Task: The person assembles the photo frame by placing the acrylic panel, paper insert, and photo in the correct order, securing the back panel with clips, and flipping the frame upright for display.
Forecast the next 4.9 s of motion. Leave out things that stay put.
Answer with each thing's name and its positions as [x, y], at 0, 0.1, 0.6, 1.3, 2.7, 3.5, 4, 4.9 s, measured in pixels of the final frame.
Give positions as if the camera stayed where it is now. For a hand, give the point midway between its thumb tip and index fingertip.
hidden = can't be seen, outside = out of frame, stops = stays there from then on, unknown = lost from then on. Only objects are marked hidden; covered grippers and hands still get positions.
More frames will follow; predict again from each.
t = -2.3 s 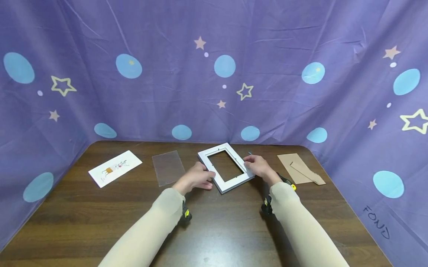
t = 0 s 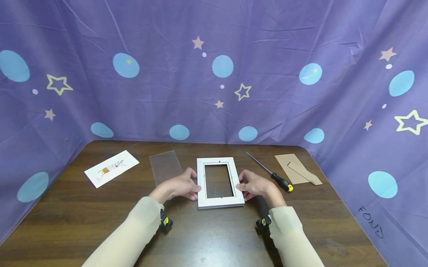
left hand: [194, 183] [194, 184] [192, 186] [192, 186] [160, 162] [157, 162] [152, 162] [151, 165]

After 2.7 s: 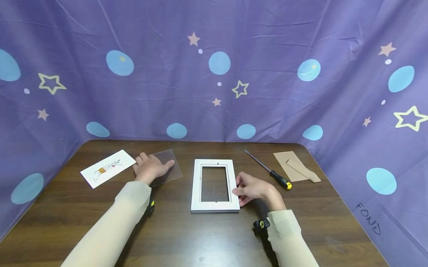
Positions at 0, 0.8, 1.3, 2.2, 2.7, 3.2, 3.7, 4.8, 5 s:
clear acrylic panel: [164, 167] [161, 166] [159, 165] [161, 165] [164, 165] [175, 160] [195, 164] [214, 179] [215, 180]
left hand: [157, 161] [155, 161] [149, 162] [148, 164] [152, 159] [164, 152] [183, 157] [200, 172] [200, 173]

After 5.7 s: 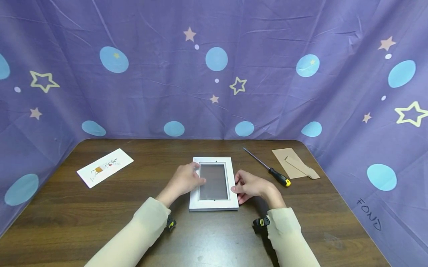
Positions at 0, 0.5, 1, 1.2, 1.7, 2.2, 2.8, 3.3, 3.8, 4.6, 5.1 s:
left hand: [197, 173] [198, 173] [198, 174] [198, 175] [197, 174] [197, 174] [154, 155] [113, 164] [106, 168] [110, 169] [115, 170]

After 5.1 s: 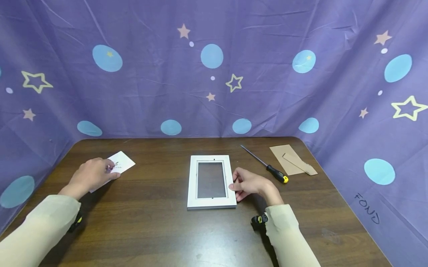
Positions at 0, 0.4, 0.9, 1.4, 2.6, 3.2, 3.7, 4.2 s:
white paper with deer picture: [109, 170] [112, 169] [111, 159] [108, 157] [190, 167] [205, 173] [208, 176] [210, 178]
left hand: [112, 170] [113, 173] [109, 158] [99, 149] [180, 161] [194, 166] stops

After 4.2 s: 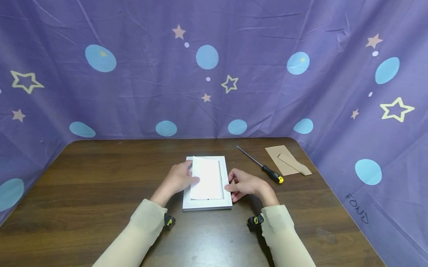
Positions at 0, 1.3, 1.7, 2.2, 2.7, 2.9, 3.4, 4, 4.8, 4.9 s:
left hand: [191, 169] [192, 172] [192, 172] [193, 172] [184, 169] [182, 172] [182, 177] stops

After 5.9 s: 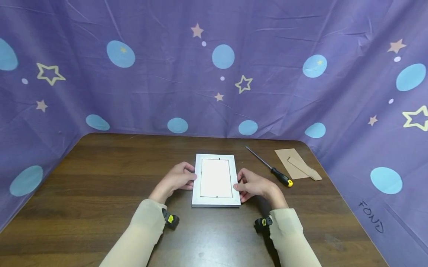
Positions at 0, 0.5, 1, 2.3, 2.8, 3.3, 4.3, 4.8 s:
brown backing board with stand: [294, 163] [294, 163] [294, 163] [294, 165] [296, 166] [299, 163] [262, 144] [233, 157]
right hand: [230, 184] [232, 181] [265, 153] [293, 164] [296, 165] [301, 158] [267, 135] [239, 151]

